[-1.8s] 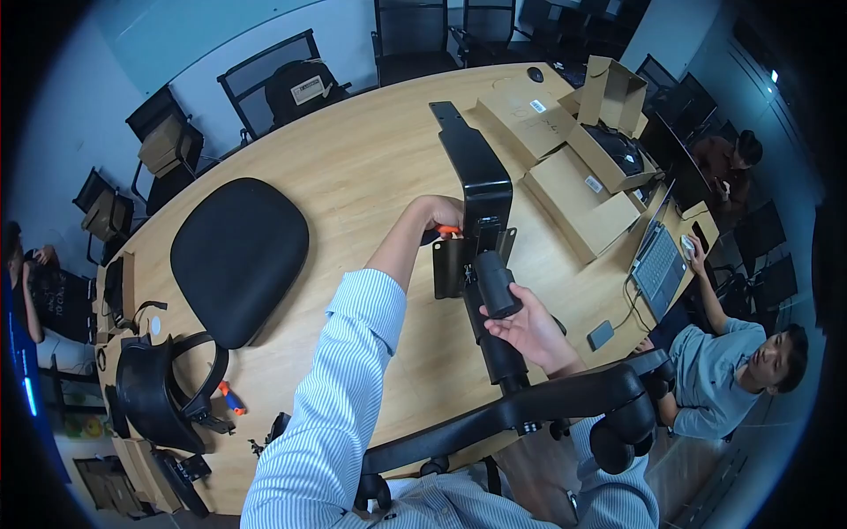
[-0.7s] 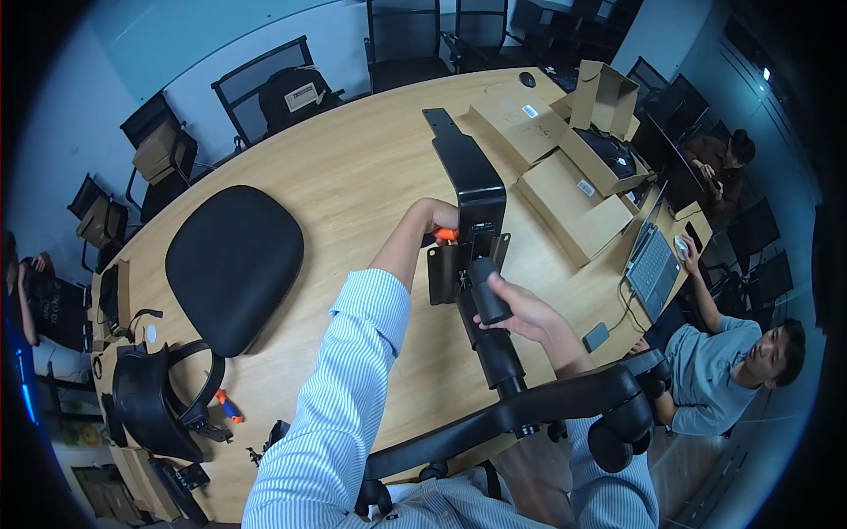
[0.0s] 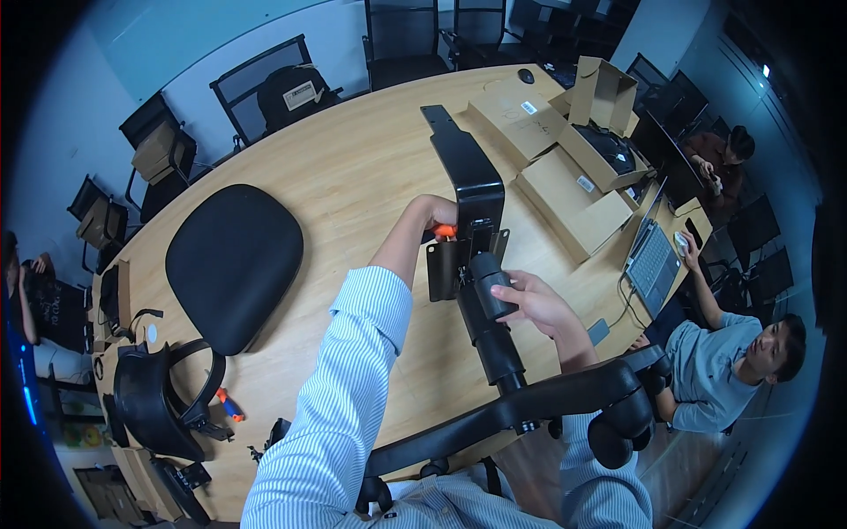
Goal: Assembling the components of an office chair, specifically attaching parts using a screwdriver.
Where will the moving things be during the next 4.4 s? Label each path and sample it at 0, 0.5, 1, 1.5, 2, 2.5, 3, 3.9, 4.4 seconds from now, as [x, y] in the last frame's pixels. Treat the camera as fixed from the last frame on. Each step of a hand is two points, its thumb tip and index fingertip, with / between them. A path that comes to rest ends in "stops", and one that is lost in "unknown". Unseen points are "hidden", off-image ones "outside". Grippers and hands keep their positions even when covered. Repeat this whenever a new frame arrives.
black cylindrical tension knob: [492, 287] [491, 281] [492, 288] [493, 289] [494, 290] [487, 290] [493, 289] [527, 348] [528, 335]
right hand: [498, 275]/[490, 281] [484, 287]/[514, 270] [500, 274]/[487, 287] [505, 268]/[490, 282] [509, 258]/[490, 278] [475, 295]/[482, 284] [485, 318]/[496, 282] [508, 317]/[509, 320] [526, 301]/[512, 311]

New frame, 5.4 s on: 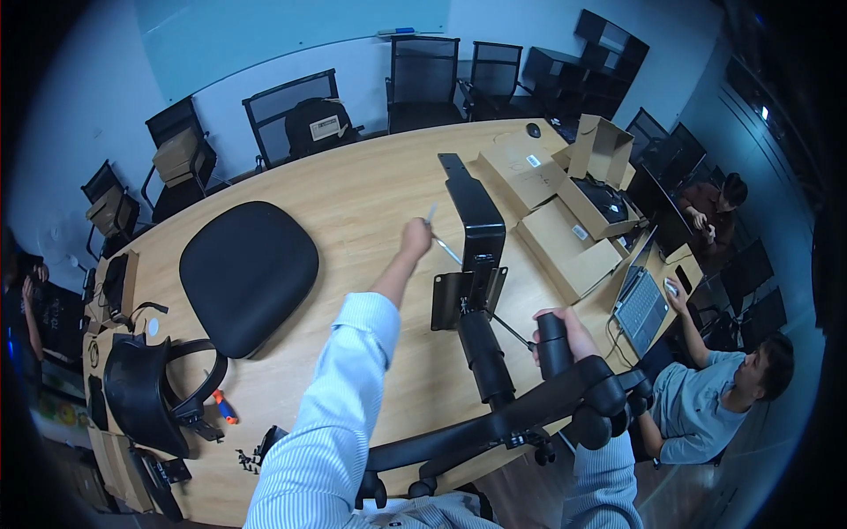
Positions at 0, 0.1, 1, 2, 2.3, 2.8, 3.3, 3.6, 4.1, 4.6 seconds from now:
black cylindrical tension knob: [553, 346] [568, 340] [365, 404] [360, 339] [360, 340] [361, 342] [361, 344] [359, 339] [362, 333] [362, 333]
orange and blue screwdriver: [422, 235] [379, 253] [297, 415] [296, 364] [294, 364] [288, 367] [295, 383] [293, 376] stops
long silver bolt: [446, 249] [411, 250] [314, 406] [307, 374] [301, 375] stops
left hand: [430, 224]/[427, 230] [392, 221]/[389, 230] [301, 380]/[297, 391] [304, 356]/[293, 360] [300, 356]/[283, 354] [291, 361]/[287, 363] [289, 361]/[284, 365] [294, 364]/[284, 362] [294, 375]/[277, 361] [302, 388]/[276, 366]
right hand: [558, 312]/[541, 321] [580, 309]/[559, 316] [329, 353]/[329, 363] [342, 347]/[353, 330] [342, 348]/[349, 328] [346, 350]/[351, 331] [351, 356]/[350, 328] [350, 340]/[353, 312] [364, 348]/[372, 334] [489, 442]/[483, 439]

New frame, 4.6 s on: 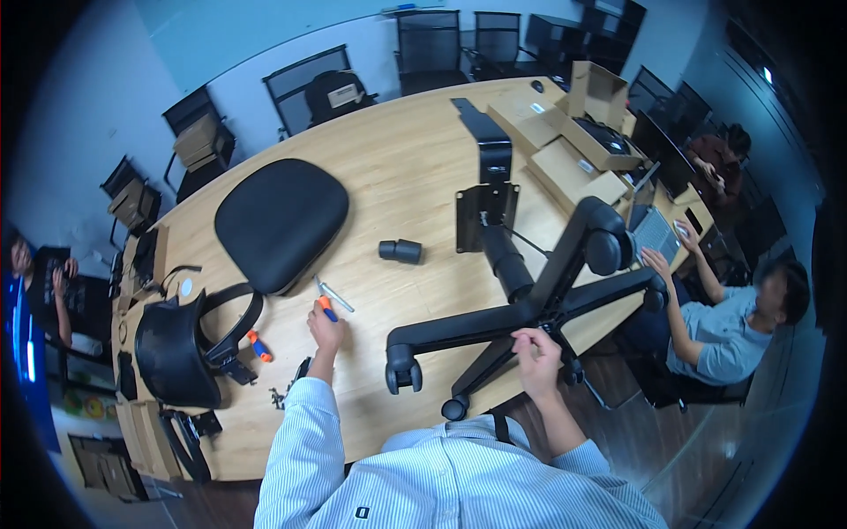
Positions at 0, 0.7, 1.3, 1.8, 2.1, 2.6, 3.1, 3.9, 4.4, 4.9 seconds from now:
black wheeled chair base with gas lift and seat plate: [521, 292] [521, 292] [521, 292] [521, 292] [521, 292] [521, 292] [521, 292] [524, 299] [527, 306] [518, 314]
left hand: [340, 321]/[315, 300] [362, 358]/[349, 334] [365, 358]/[355, 336] [366, 366]/[359, 346] [359, 370]/[350, 351] [356, 369]/[348, 352] [358, 368]/[351, 351] [463, 224]/[459, 200] [475, 234]/[480, 223] [461, 226]/[470, 220]
right hand: [521, 337]/[515, 335] [497, 342]/[492, 344] [503, 344]/[499, 347] [573, 211]/[563, 209] [509, 214]/[506, 215] [515, 214]/[508, 215] [508, 216]/[506, 220] [495, 252]/[497, 268] [497, 250]/[501, 265] [523, 260]/[527, 272]

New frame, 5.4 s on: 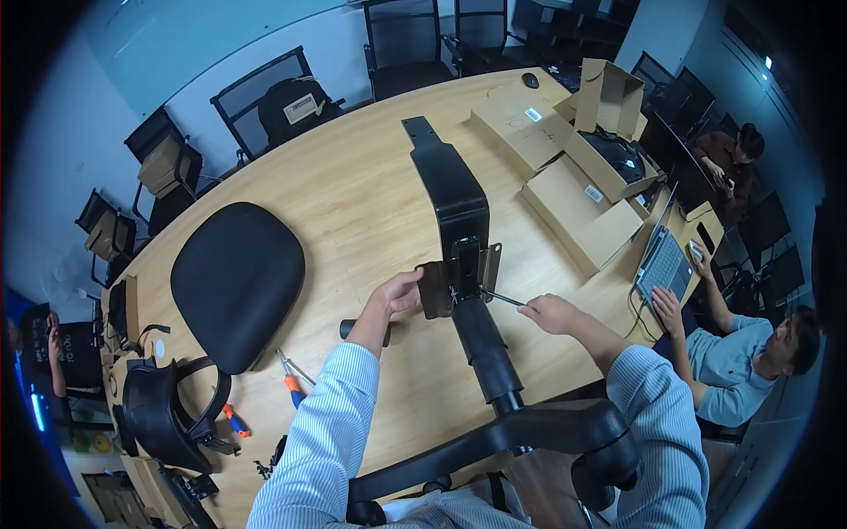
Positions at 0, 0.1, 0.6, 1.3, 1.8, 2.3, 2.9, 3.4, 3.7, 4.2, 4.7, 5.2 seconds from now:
black wheeled chair base with gas lift and seat plate: [506, 397] [507, 397] [510, 404] [512, 400] [517, 375] [506, 393] stops
black L-shaped backrest bracket: [459, 196] [463, 197] [470, 202] [468, 198] [492, 194] [461, 195] stops
left hand: [425, 269]/[445, 271] [428, 267]/[448, 273] [451, 280]/[456, 280] [450, 283]/[458, 288] [451, 260]/[471, 266] [452, 304]/[457, 282] [445, 301]/[439, 283] [465, 297]/[459, 290] [461, 284]/[462, 292] [457, 285]/[460, 290] stops
right hand: [520, 312]/[530, 319] [524, 309]/[535, 315] [518, 326]/[531, 342] [514, 320]/[525, 338] [506, 316]/[512, 295] [467, 313]/[469, 310] [491, 301]/[495, 289] [495, 287]/[491, 283] [494, 286]/[489, 285] [487, 288]/[490, 289] [462, 280]/[491, 291] [462, 281]/[492, 294]

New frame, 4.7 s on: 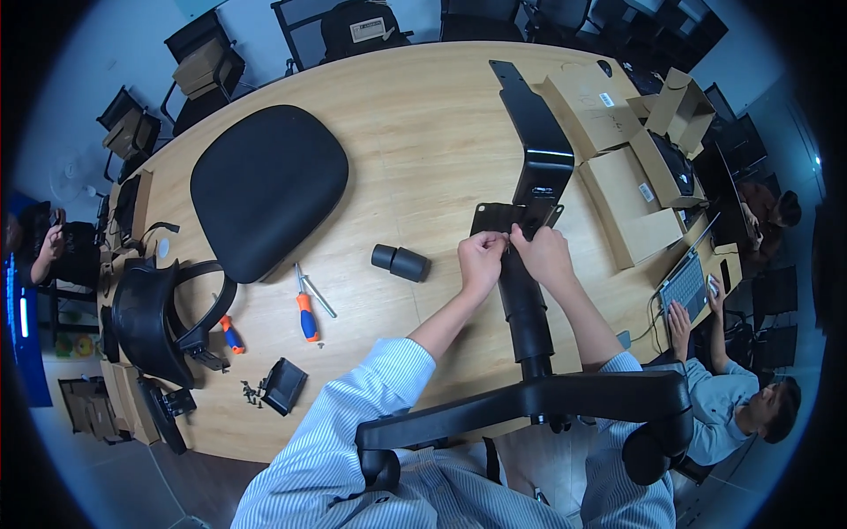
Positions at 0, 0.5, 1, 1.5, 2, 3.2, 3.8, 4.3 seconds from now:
left hand: [501, 237]/[503, 238] [499, 236]/[502, 238] [500, 237]/[502, 240] [504, 245]/[504, 238] [493, 245]/[499, 238] [497, 236]/[500, 231] [396, 325]/[397, 320] [462, 257]/[448, 236]
right hand: [512, 229]/[535, 249] [512, 231]/[535, 253] [511, 232]/[534, 252] [517, 234]/[536, 250] [536, 244]/[534, 256] stops

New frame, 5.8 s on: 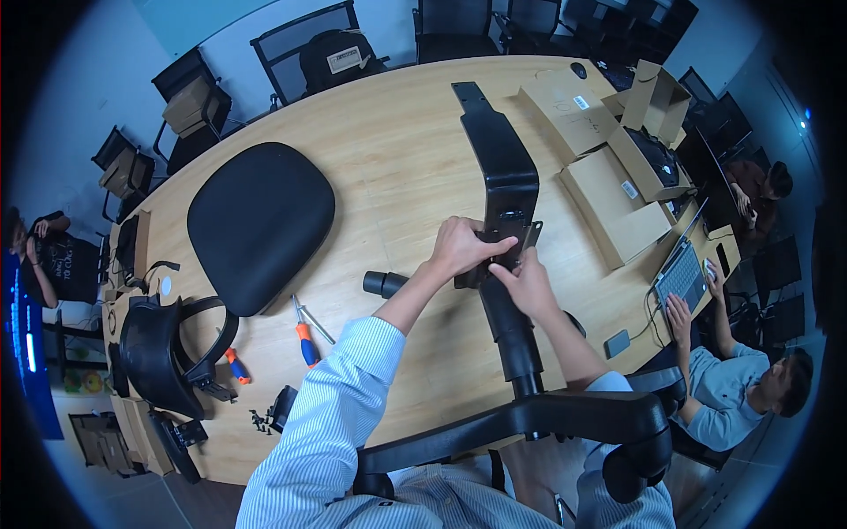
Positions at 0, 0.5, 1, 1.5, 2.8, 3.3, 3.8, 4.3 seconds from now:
black L-shaped backrest bracket: [510, 172] [517, 172] [514, 171] [508, 174] [493, 202] [393, 189] [173, 482] [239, 518]
silver pivot pin: hidden hidden hidden hidden [565, 255] [687, 323] [457, 462] hidden
left hand: [512, 243]/[489, 242] [516, 244]/[491, 241] [514, 244]/[490, 240] [513, 251]/[480, 245] [490, 221]/[497, 196] [383, 205]/[389, 174] [197, 484]/[184, 419] outside/[288, 510]
right hand: [503, 264]/[520, 262] [517, 263]/[514, 266] [516, 256]/[512, 261] [526, 249]/[525, 255] [576, 252]/[565, 258] [695, 314]/[685, 316] [491, 461]/[471, 470] [304, 457]/[301, 467]

